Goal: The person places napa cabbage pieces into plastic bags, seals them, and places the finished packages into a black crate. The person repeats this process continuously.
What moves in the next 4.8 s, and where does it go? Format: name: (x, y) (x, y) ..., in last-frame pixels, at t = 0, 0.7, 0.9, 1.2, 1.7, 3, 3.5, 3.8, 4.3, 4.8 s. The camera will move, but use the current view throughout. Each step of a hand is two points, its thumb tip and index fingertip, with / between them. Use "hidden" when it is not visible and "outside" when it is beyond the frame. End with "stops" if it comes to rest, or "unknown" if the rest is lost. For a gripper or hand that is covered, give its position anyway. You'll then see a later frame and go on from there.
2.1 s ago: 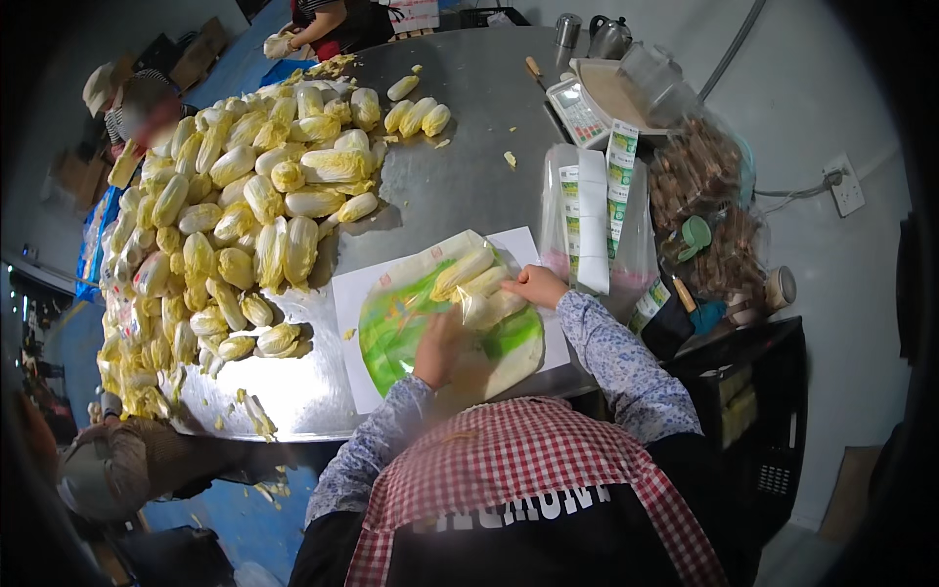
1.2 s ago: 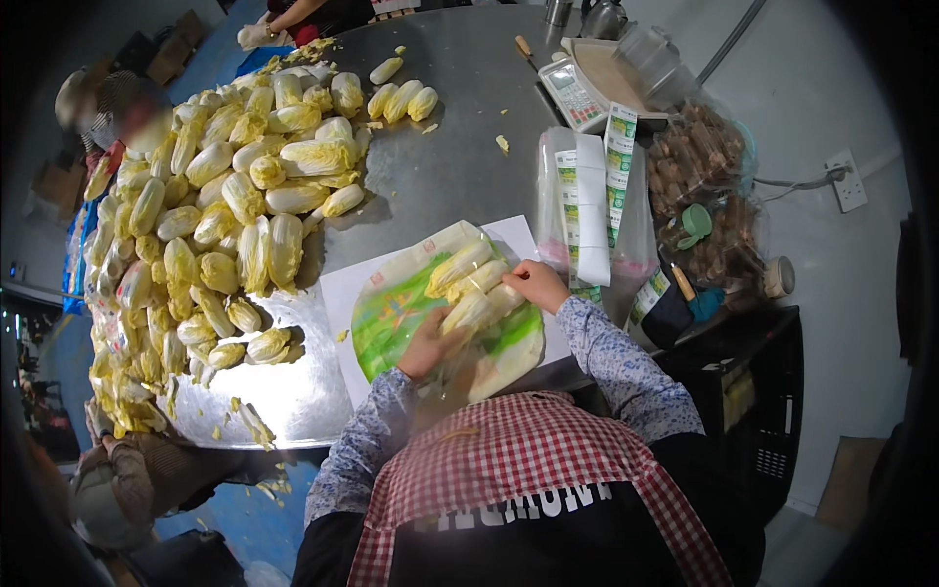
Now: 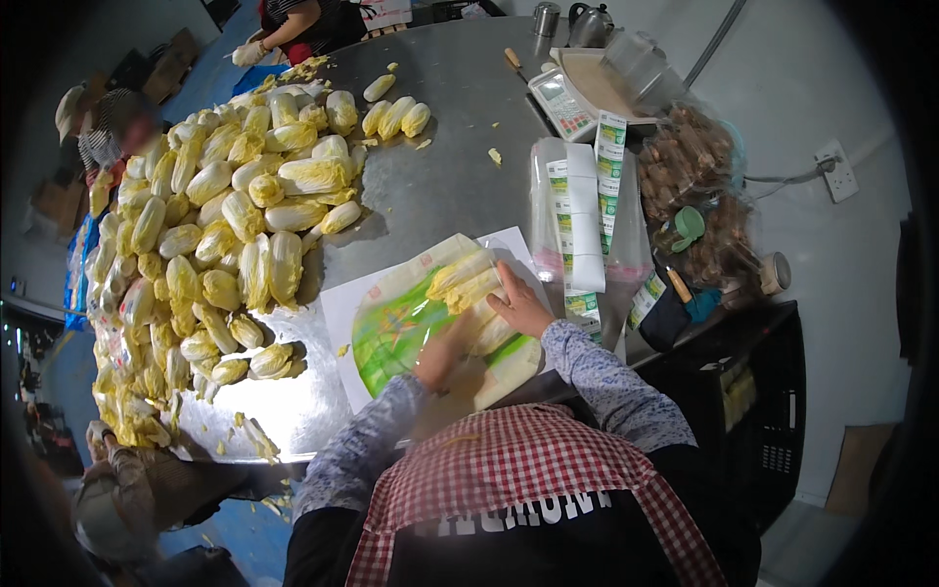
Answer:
clear bag of napa cabbages: (474, 298) (482, 298) (471, 309) (440, 304) (434, 322) (435, 320) (431, 314) (431, 309) (439, 307) (432, 300)
left hand: (468, 341)/(469, 311) (434, 284)/(421, 273) (419, 317)/(414, 321) (399, 345)/(393, 357) (435, 418)/(448, 418) (410, 400)/(421, 375) (394, 348)/(405, 347) (384, 324)/(397, 336) (451, 325)/(438, 289) (434, 327)/(427, 272)
right hand: (489, 297)/(502, 262) (484, 346)/(477, 362) (508, 348)/(501, 349) (507, 308)/(496, 310) (456, 418)/(457, 412) (547, 347)/(539, 318) (490, 310)/(486, 315) (476, 287)/(484, 299) (481, 296)/(489, 305) (439, 291)/(439, 268)

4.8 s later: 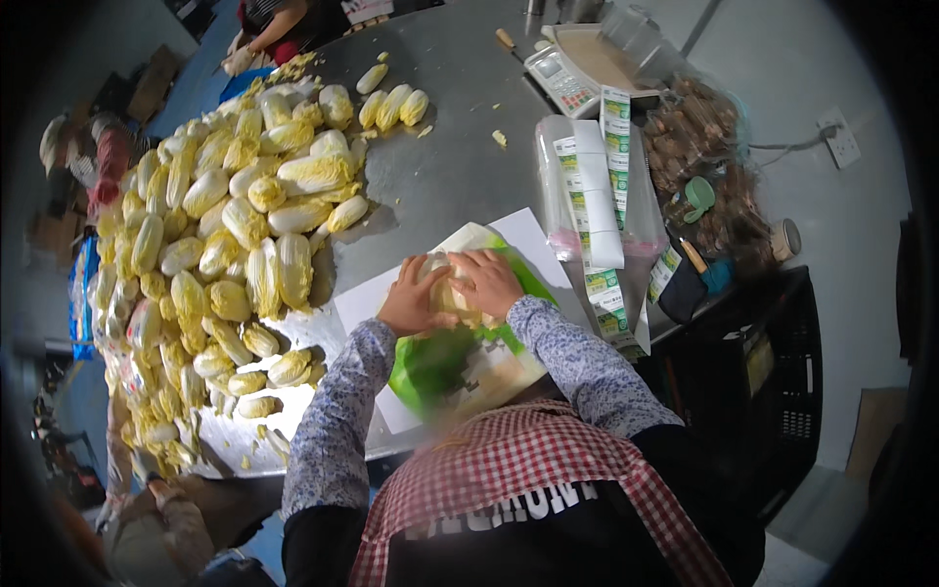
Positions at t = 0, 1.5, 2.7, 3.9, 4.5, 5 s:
clear bag of napa cabbages: (449, 289) (740, 410) hidden hidden (768, 402) (768, 402)
pair of napa cabbages: (252, 395) (252, 395) (252, 395) (326, 373) (490, 275) (489, 279)
small napa cabbage: (291, 367) hidden (294, 369) (376, 357) (503, 320) (512, 313)
left hand: (454, 316)/(441, 261) (597, 316)/(590, 299) (258, 401)/(271, 407) (293, 369)/(325, 339) (508, 298)/(499, 276) (511, 332)/(503, 276)
right hand: (455, 279)/(453, 256) (752, 411)/(756, 423) (304, 374)/(295, 352) (372, 355)/(374, 335) (510, 315)/(528, 305) (556, 346)/(541, 323)

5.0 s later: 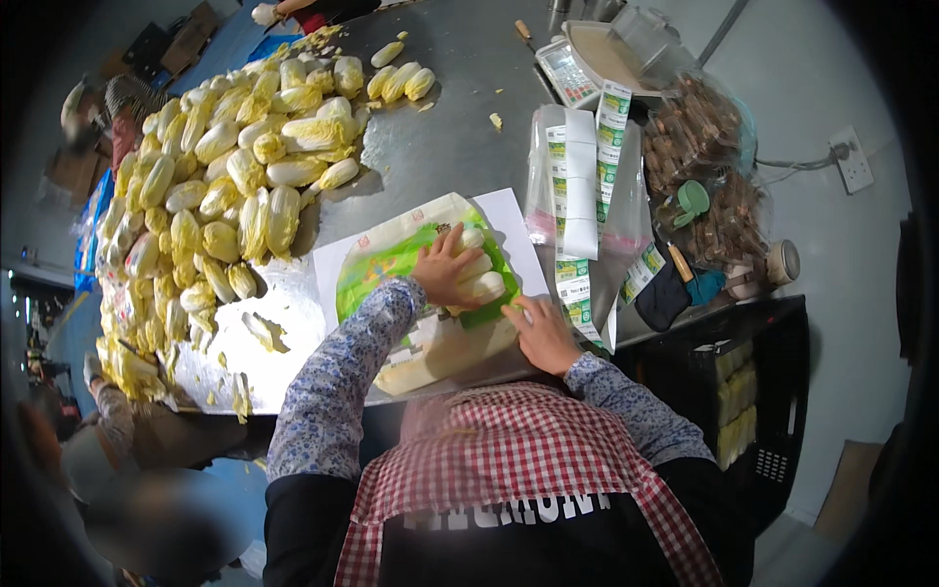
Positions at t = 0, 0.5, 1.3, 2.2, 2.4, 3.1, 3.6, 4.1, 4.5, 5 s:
green printed plastic sheet: (425, 293) (413, 265) (417, 288) (434, 296) (430, 296) (342, 336) (360, 362) (374, 323) (377, 328) (386, 343)
clear plastic bag: hidden hidden hidden (564, 183) (559, 179) (454, 265) (467, 256) (465, 256) (461, 249) (486, 271)
strip of green and white labels: (584, 188) (584, 188) (584, 188) (629, 182) (621, 177) (610, 185) stops
left hand: (477, 308)/(478, 253) (460, 237)/(463, 207) (469, 315)/(453, 245) (468, 323)/(491, 293) (466, 322)/(487, 287) (363, 353)/(346, 316) (405, 383)/(411, 347) (411, 339)/(421, 302) (429, 342)/(439, 307) (443, 358)/(463, 328)
right hand: (520, 331)/(507, 304) (472, 273)/(463, 256) (466, 278)/(459, 265) (574, 205)/(575, 197) (584, 170)/(584, 169) (429, 258)/(436, 251) (452, 286)/(454, 282) (461, 298)/(444, 280) (434, 266)/(421, 251) (464, 265)/(455, 254)

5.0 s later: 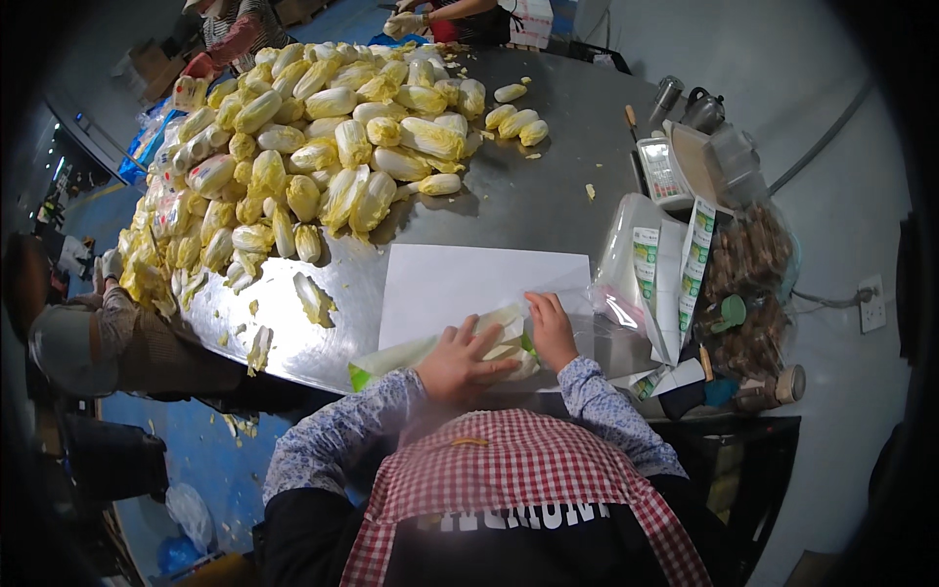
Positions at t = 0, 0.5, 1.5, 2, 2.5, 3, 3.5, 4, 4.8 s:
green printed plastic sheet: (448, 352) (467, 344) (489, 325) (463, 298) (432, 307) (456, 302) (434, 362) (533, 298) (490, 261)
clear plastic bag: (550, 320) (554, 315) (559, 307) (469, 201) (447, 244) (468, 282) (474, 361) (521, 313) (603, 325)
left hand: (485, 385)/(518, 363) (500, 369)/(532, 342) (520, 354)/(537, 326) (450, 251)/(453, 224) (411, 251)/(447, 229) (448, 232)/(485, 232) (496, 345)/(503, 343) (548, 289)/(521, 267) (452, 341)/(481, 341)
right hand: (532, 309)/(528, 296) (549, 325)/(547, 309) (548, 318)/(544, 294) (465, 274)/(488, 211) (503, 297)/(487, 273) (441, 392)/(425, 363) (512, 352)/(505, 284) (528, 339)/(529, 304) (666, 301)/(640, 312)

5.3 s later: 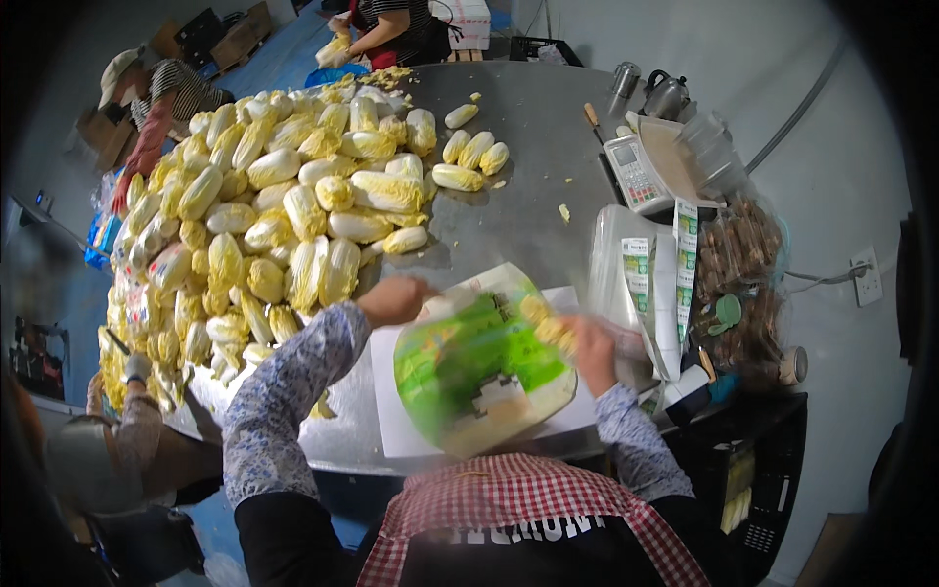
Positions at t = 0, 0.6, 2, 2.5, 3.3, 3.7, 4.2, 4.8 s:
pair of napa cabbages: (540, 317) (519, 337) (519, 337) (519, 337) (521, 325) (516, 330) (531, 329) (531, 329)
small napa cabbage: (562, 339) (542, 371) (542, 371) (541, 373) (548, 375) hidden hidden hidden
small napa cabbage: (458, 178) (457, 201) (508, 370) (510, 372) (529, 360) (515, 368) (540, 359) (536, 361)
clear plastic bag: (565, 330) (506, 368) (513, 361) (514, 360) (522, 354) (508, 358) (515, 351) (518, 353)
left hand: (411, 302)/(435, 297) (468, 189)/(474, 174) (495, 372)/(490, 355) (505, 397)/(497, 366) (525, 374)/(524, 351) (484, 350)/(476, 334) (491, 342)/(492, 336) (498, 346)/(498, 339)
right hand: (574, 326)/(565, 324) (466, 414)/(473, 399) (557, 318)/(563, 307) (546, 347)/(556, 348) (547, 352)/(559, 319) (506, 348)/(515, 330) (470, 349)/(471, 345) (475, 353)/(476, 346)

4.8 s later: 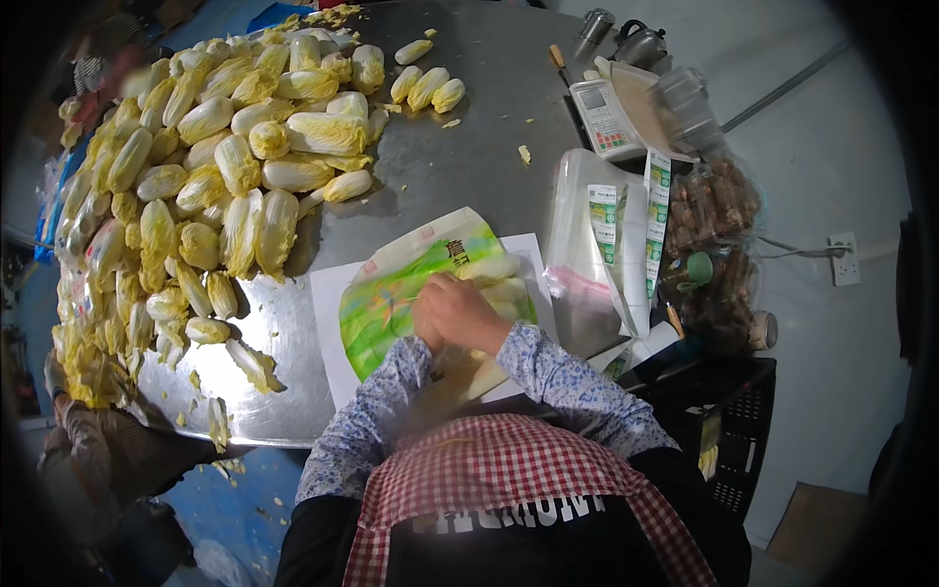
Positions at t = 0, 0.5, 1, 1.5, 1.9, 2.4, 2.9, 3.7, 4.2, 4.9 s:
pair of napa cabbages: (491, 279) (489, 275) (484, 272) (479, 271) (475, 272) (430, 300) (431, 292) (430, 298) stops
small napa cabbage: hidden (507, 335) (511, 333) (510, 334) (504, 323) (497, 312) (493, 286) (490, 288) (490, 286) (495, 297)
small napa cabbage: (495, 313) (491, 315) (498, 311) (494, 311) (482, 309) (469, 306) (468, 286) (466, 291) (465, 290) (469, 302)
clear plastic bag: (475, 305) (482, 307) (483, 304) (476, 306) (464, 307) (453, 329) (458, 318) (457, 320) (456, 319) (454, 304)
left hand: (453, 297)/(453, 289) (472, 341)/(472, 305) (477, 333)/(493, 303) (462, 323)/(468, 307) (413, 274)/(417, 253) (414, 330)/(402, 348) (434, 398)/(441, 397) (437, 399)/(459, 401) (400, 385)/(405, 355) (403, 296)/(405, 303)
right hand: (429, 308)/(429, 301) (528, 285)/(529, 259) (515, 291)/(521, 260) (487, 288)/(505, 241) (486, 289)/(496, 248) (486, 341)/(484, 347) (521, 358)/(541, 350) (469, 436)/(473, 432) (563, 369)/(569, 343) (507, 281)/(505, 285)

